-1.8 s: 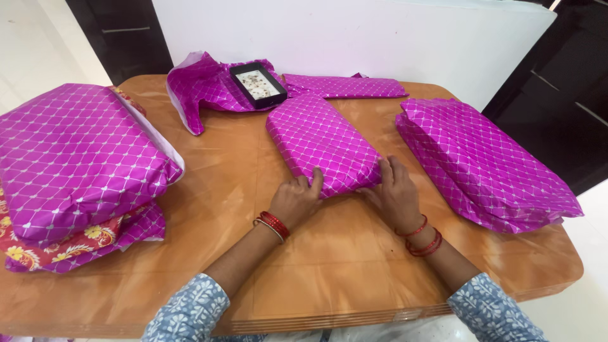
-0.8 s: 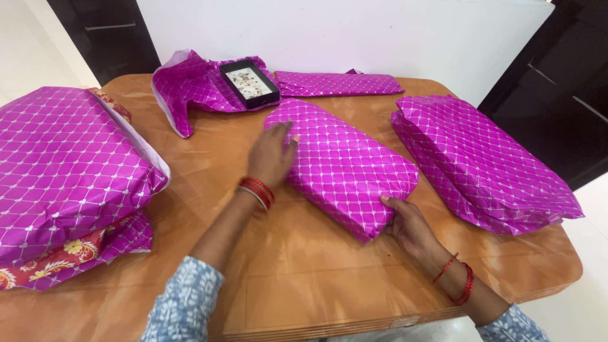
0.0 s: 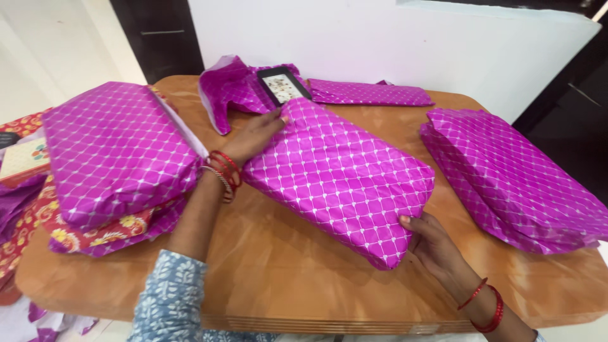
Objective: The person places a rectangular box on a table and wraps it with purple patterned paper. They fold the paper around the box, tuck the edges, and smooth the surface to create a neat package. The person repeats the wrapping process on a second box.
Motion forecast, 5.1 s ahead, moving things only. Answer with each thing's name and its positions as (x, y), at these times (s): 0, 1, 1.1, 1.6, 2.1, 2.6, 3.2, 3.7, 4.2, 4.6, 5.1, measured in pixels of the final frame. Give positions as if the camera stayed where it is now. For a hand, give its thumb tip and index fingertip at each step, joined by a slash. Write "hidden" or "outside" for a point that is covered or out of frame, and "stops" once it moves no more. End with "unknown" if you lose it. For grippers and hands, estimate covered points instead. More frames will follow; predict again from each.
box wrapped in purple patterned paper: (340, 179) (482, 171) (502, 175) (530, 170) (535, 167) (517, 158) stops
cream and orange sweets box: hidden hidden hidden hidden hidden hidden hidden (39, 322) (75, 285) (83, 294) (66, 297)
left hand: (284, 120)/(279, 110) (390, 100)/(411, 101) (409, 101)/(431, 106) (445, 109)/(448, 117) (429, 147)/(424, 149) (348, 208)/(342, 189) (219, 247)/(211, 219) (19, 317)/(25, 306) (83, 291)/(81, 302) (81, 296)/(86, 295) outside
right hand: (405, 217)/(390, 207) (549, 219)/(535, 206) (563, 223)/(557, 210) (595, 209)/(578, 207) (587, 215)/(562, 215) outside (281, 238)/(281, 227) outside (90, 312)/(94, 303) (114, 290)/(125, 289) (109, 320)/(116, 309)

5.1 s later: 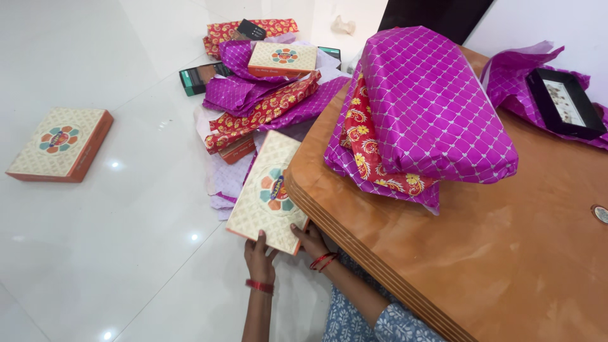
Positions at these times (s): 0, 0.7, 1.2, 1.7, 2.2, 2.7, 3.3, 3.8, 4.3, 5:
cream and orange sweets box: (275, 192) (253, 248) outside outside outside stops
torn sheet of purple patterned wrapping paper: (516, 87) (516, 87) (516, 87) (516, 87) (516, 87) (515, 82) (569, 38) (573, 44) (588, 78) outside
small black tray with white lining: (564, 104) (564, 104) (564, 104) (564, 104) (564, 104) (564, 104) (570, 99) (593, 142) (605, 140) (573, 162)
left hand: (260, 232)/(260, 230) outside/(231, 310) (569, 299)/(519, 225) (602, 289)/(563, 240) (569, 205)/(552, 185) (507, 123)/(500, 115) (552, 97)/(548, 87) (603, 55)/(596, 5) outside outside
right hand: (292, 227)/(293, 220) (334, 334)/(333, 260) outside outside outside outside outside outside outside outside

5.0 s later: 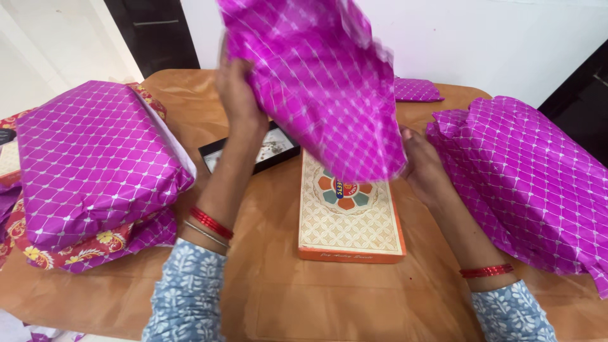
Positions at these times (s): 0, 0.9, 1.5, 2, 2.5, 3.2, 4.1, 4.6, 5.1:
cream and orange sweets box: (347, 195) (347, 195) (347, 195) (347, 195) (347, 195) (347, 195) (353, 220) (380, 220) (564, 142)
torn sheet of purple patterned wrapping paper: (323, 90) (359, 156) (361, 154) (364, 150) (354, 154) (349, 155) (315, 144) (321, 147) (308, 147)
small black tray with white lining: (255, 152) (249, 153) (249, 142) (252, 132) (252, 114) stops
left hand: (244, 64)/(233, 38) (269, 183)/(266, 177) (273, 183)/(265, 166) (273, 165)/(267, 157) (291, 147)/(285, 132) (326, 154)/(330, 140) (264, 177)/(282, 176) (263, 181)/(270, 179) (249, 170)/(257, 171)
right hand: (404, 133)/(389, 128) (420, 174)/(419, 168) (424, 167)/(421, 161) (430, 164)/(428, 157) (419, 167)/(420, 161) (407, 160)/(408, 157) (396, 204)/(394, 194) (415, 214)/(422, 186) (575, 241)/(594, 201)

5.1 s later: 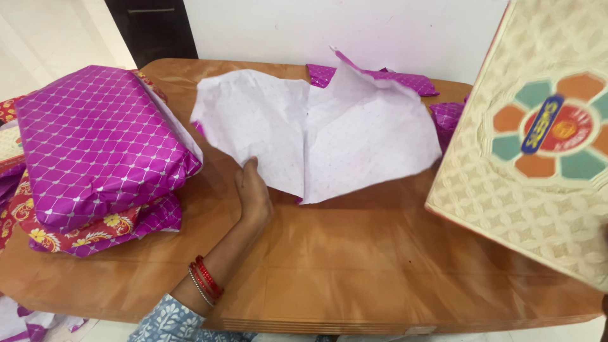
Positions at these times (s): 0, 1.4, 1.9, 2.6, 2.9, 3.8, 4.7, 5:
cream and orange sweets box: (556, 128) (344, 150) (371, 192) (371, 194) (371, 194) (371, 194) (371, 194) hidden
torn sheet of purple patterned wrapping paper: (312, 138) (313, 131) (353, 141) (355, 146) (354, 141) (354, 158) stops
left hand: (253, 159)/(260, 160) (296, 151)/(305, 144) (362, 177)/(367, 154) (312, 120)/(319, 129) (281, 118)/(287, 121) (302, 95)/(302, 96) (312, 97)/(316, 96) (322, 99)/(314, 99)
right hand: (564, 225)/(582, 188) (381, 167)/(381, 157) (391, 161)/(385, 157) (421, 118)/(401, 123) (403, 130)/(400, 128) (398, 121)/(398, 120) (402, 133)/(403, 131) (402, 135)/(403, 133)

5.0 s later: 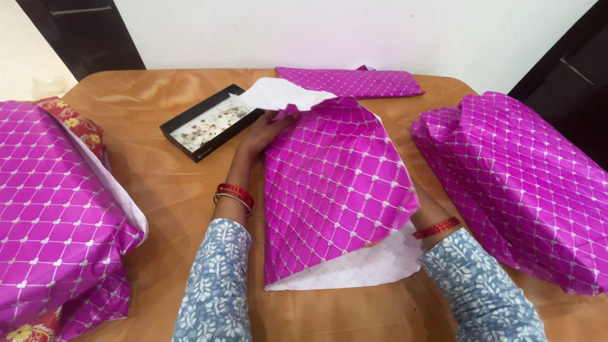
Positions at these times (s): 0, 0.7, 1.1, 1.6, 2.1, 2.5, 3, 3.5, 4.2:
left hand: (293, 116)/(285, 112) (308, 120)/(275, 93) (261, 101)/(258, 101) (280, 108)/(262, 103) stops
right hand: (389, 150)/(390, 144) (389, 154)/(391, 147) (388, 158)/(391, 151) (392, 165)/(395, 157) (392, 169)/(396, 161) (389, 169)/(393, 161) (384, 173)/(389, 164) (382, 175)/(388, 166) (379, 176)/(385, 167)

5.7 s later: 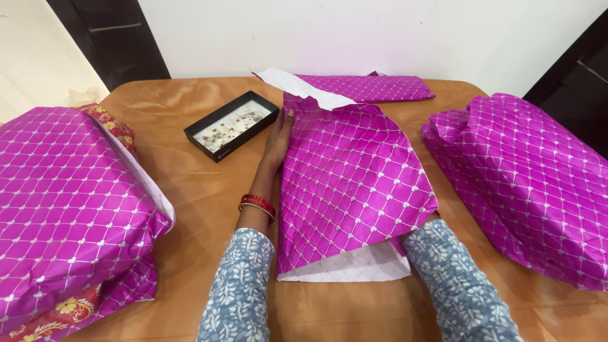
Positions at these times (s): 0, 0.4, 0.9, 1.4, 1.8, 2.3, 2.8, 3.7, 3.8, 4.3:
torn sheet of purple patterned wrapping paper: (350, 182) (350, 181) (351, 180) (350, 179) (350, 181) (331, 169) stops
right hand: (378, 171)/(385, 161) (384, 172)/(391, 162) (385, 172)/(392, 163) (385, 172)/(393, 163) (385, 173)/(393, 163) (384, 167)/(388, 146) (370, 161)/(365, 154) (373, 208)/(363, 190) (370, 214)/(358, 197) (361, 255)/(371, 200)

